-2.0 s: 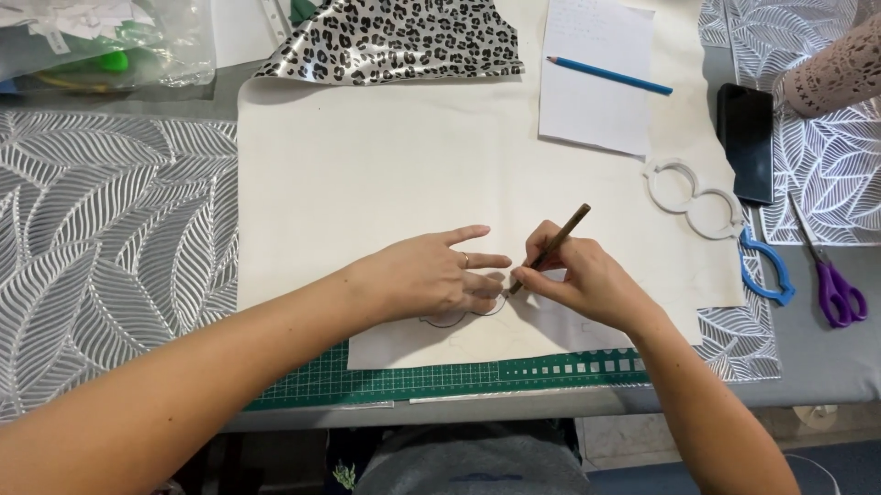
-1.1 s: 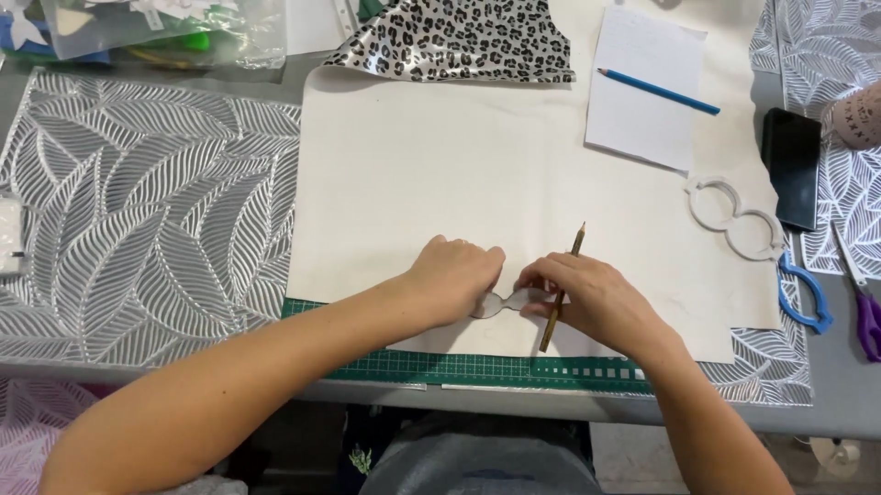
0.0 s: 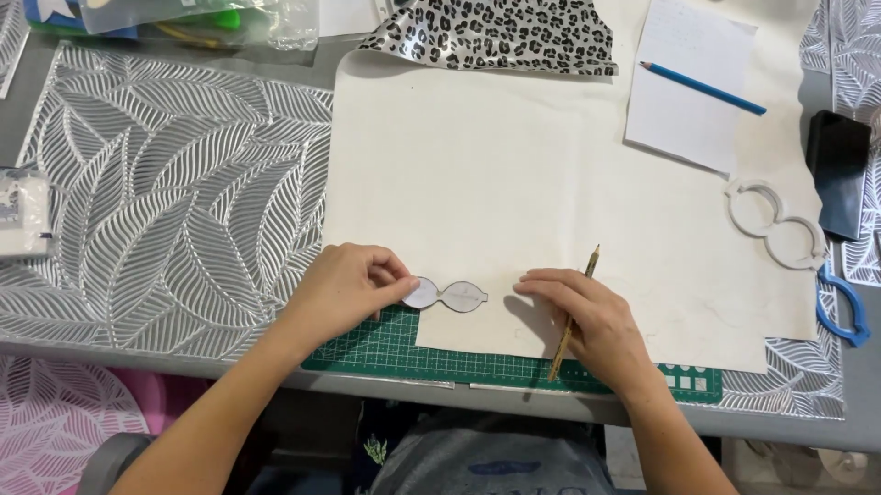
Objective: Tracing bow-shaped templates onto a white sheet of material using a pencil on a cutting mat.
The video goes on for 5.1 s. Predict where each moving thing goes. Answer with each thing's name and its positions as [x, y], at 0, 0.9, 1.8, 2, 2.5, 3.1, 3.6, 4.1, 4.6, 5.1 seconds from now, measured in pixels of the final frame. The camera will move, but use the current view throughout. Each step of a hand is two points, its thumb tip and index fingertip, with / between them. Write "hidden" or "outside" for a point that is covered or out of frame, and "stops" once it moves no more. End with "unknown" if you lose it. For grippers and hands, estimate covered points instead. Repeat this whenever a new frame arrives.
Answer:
brown pencil: [574, 315] [548, 322] [597, 303] [682, 294] [627, 336] [525, 320] [524, 321] [427, 248] [437, 269] [435, 277]
left hand: [412, 285]/[408, 284] [412, 286]/[406, 284] [414, 290]/[398, 287] [422, 290]/[397, 287] [413, 289]/[397, 288] [341, 237]/[339, 231] [487, 354]/[447, 299] [479, 356]/[446, 307] [467, 360]/[445, 313] [462, 362]/[446, 322]
right hand: [543, 313]/[521, 290] [520, 313]/[489, 305] [566, 280]/[534, 265] [661, 254]/[650, 236] [598, 303]/[563, 304] [502, 315]/[469, 311] [494, 314]/[458, 296] [387, 284]/[401, 270] [391, 294]/[405, 284] [387, 301]/[398, 288]

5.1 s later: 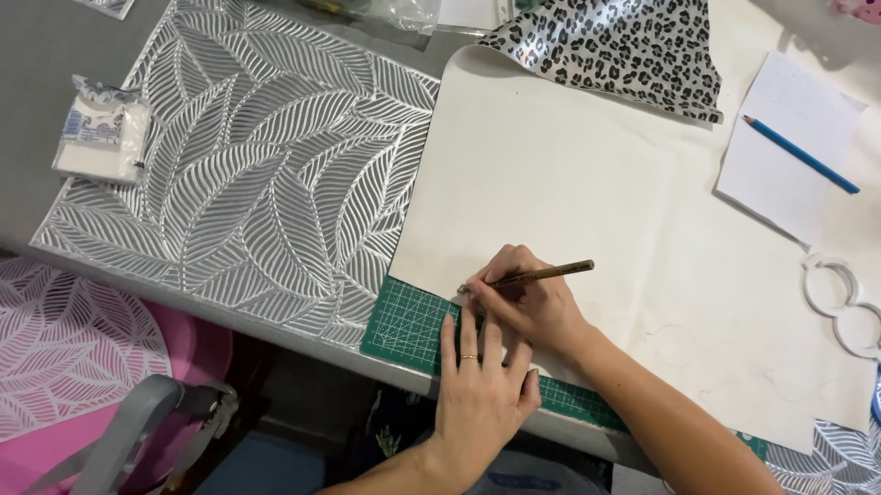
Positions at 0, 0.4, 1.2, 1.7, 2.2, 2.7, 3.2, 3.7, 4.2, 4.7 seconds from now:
brown pencil: [530, 276] [534, 274] [574, 293] [584, 308] [597, 293] [617, 326] [632, 331] [623, 340] [612, 296] [537, 280]
left hand: [530, 366]/[522, 323] [533, 364]/[522, 328] [530, 369]/[523, 318] [532, 366]/[527, 315] [544, 368]/[532, 314] [546, 369]/[542, 311] [547, 371]/[553, 312] [546, 372]/[552, 312] [546, 368]/[546, 310] [543, 369]/[529, 324]
right hand: [475, 290]/[490, 280] [479, 281]/[494, 273] [514, 289]/[533, 282] [526, 306]/[545, 299] [544, 294]/[559, 291] [557, 316]/[579, 310] [571, 319]/[591, 318] [565, 323]/[585, 324] [543, 298]/[562, 290] [481, 292]/[494, 286]

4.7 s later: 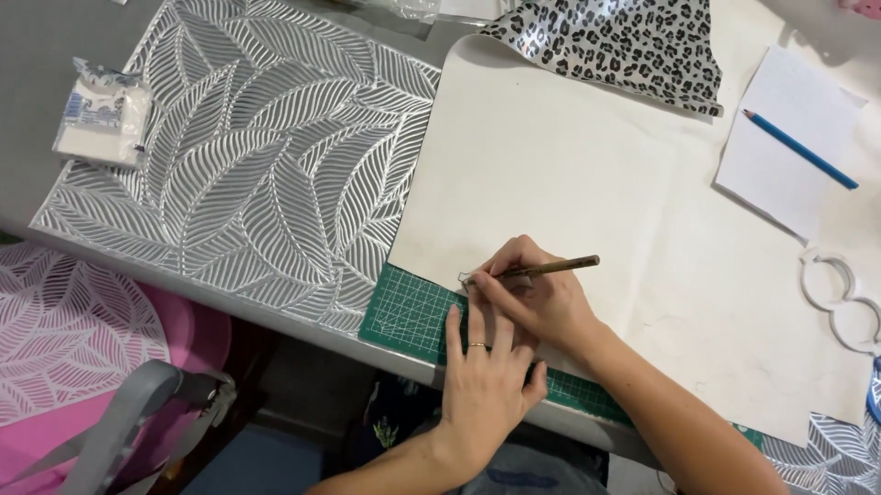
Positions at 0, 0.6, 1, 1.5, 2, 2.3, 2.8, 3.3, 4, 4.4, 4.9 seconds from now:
brown pencil: [534, 269] [534, 281] [530, 281] [606, 271] [584, 301] [553, 307] [552, 315] [570, 290] [578, 306] [599, 289] [613, 294]
left hand: [539, 359]/[525, 315] [535, 357]/[520, 321] [532, 359]/[524, 317] [488, 301]/[496, 301] [490, 288]/[508, 295] [486, 291]/[496, 281] [488, 291]/[493, 283] [487, 291]/[514, 290] [481, 284]/[515, 294] [479, 285]/[512, 298] [478, 304]/[517, 311]
right hand: [478, 281]/[491, 276] [480, 284]/[494, 278] [479, 295]/[497, 288] [547, 279]/[562, 274] [520, 309]/[541, 296] [502, 306]/[520, 296] [502, 305]/[520, 299] [524, 299]/[541, 289] [536, 310]/[550, 299] [553, 303]/[567, 295] [567, 300]/[588, 294]

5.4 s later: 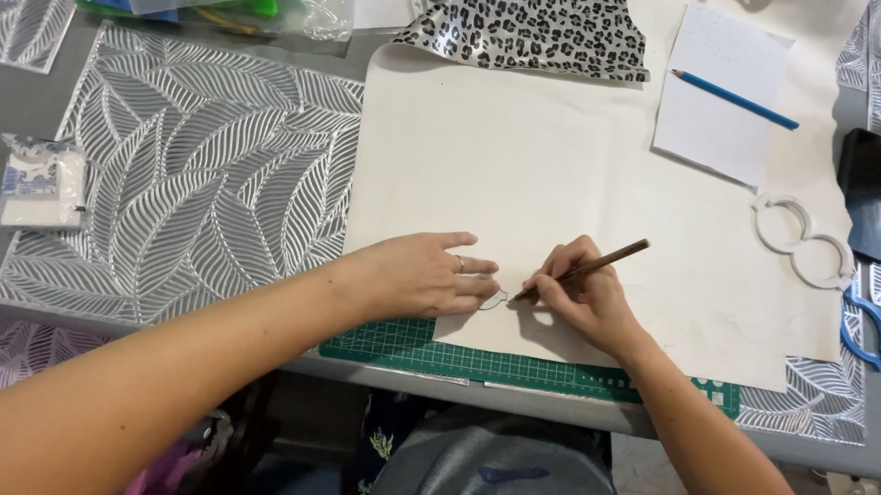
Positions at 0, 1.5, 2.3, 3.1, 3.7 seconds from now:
brown pencil: [578, 271] [444, 259] [759, 313] [830, 454] [841, 454]
paper bow template: [463, 292] [375, 261] [691, 265] [858, 403] [853, 402]
large white sheet with leopard-print reverse: [585, 194] [585, 194] [585, 194] [585, 194] [603, 190]
left hand: [433, 294]/[479, 299] [349, 235]/[343, 222] [295, 282]/[298, 272] [314, 286]/[290, 264] [399, 232]/[359, 181]
right hand: [535, 280]/[552, 274] [401, 269]/[396, 251] [721, 280]/[726, 267] [853, 424]/[874, 433] [862, 429]/[869, 435]

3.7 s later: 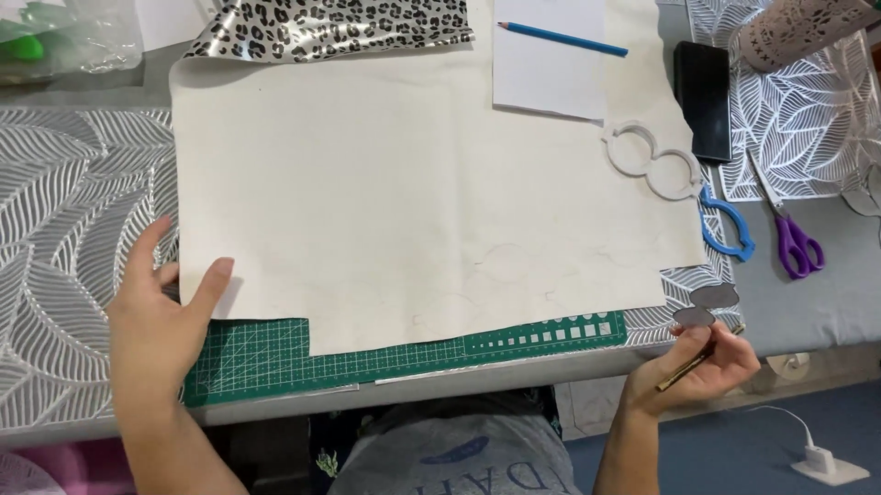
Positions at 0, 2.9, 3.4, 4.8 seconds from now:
brown pencil: [699, 359] [672, 173] [721, 166] [756, 201]
paper bow template: [705, 307] [604, 216] [643, 191] [652, 207]
large white sheet with leopard-print reverse: [434, 165] [385, 161] stops
white plastic bow cutter: [651, 162] [644, 153] [698, 95] [698, 95]
right hand: [710, 331]/[718, 334] [642, 188]/[638, 179] [683, 174]/[676, 165] [721, 213]/[697, 207]

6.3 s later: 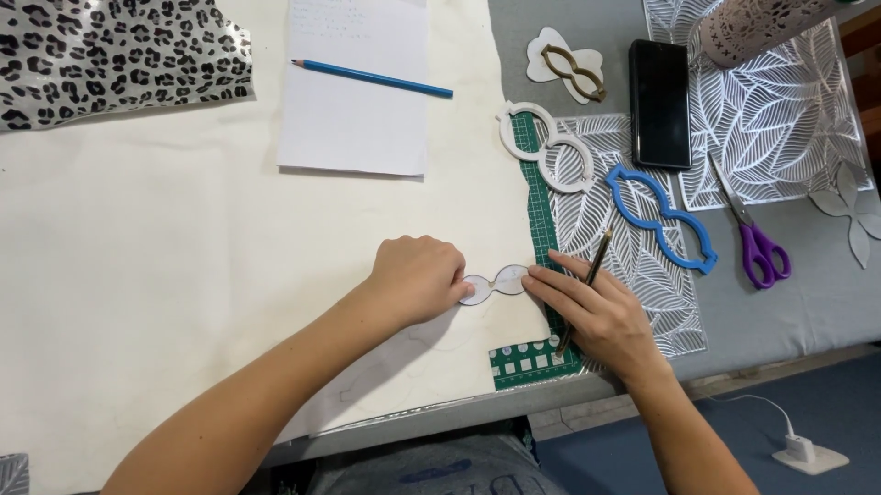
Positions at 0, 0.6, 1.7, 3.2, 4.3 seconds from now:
brown pencil: [585, 293] [589, 298] [586, 297] [508, 260] [513, 268]
left hand: [462, 281]/[444, 291] [463, 276]/[446, 285] [467, 290]/[474, 270] [524, 353]/[512, 308] [525, 354]/[512, 313]
right hand: [547, 296]/[525, 282] [551, 300]/[527, 286] [550, 299]/[526, 286] [470, 273]/[480, 269] [476, 278]/[490, 269]

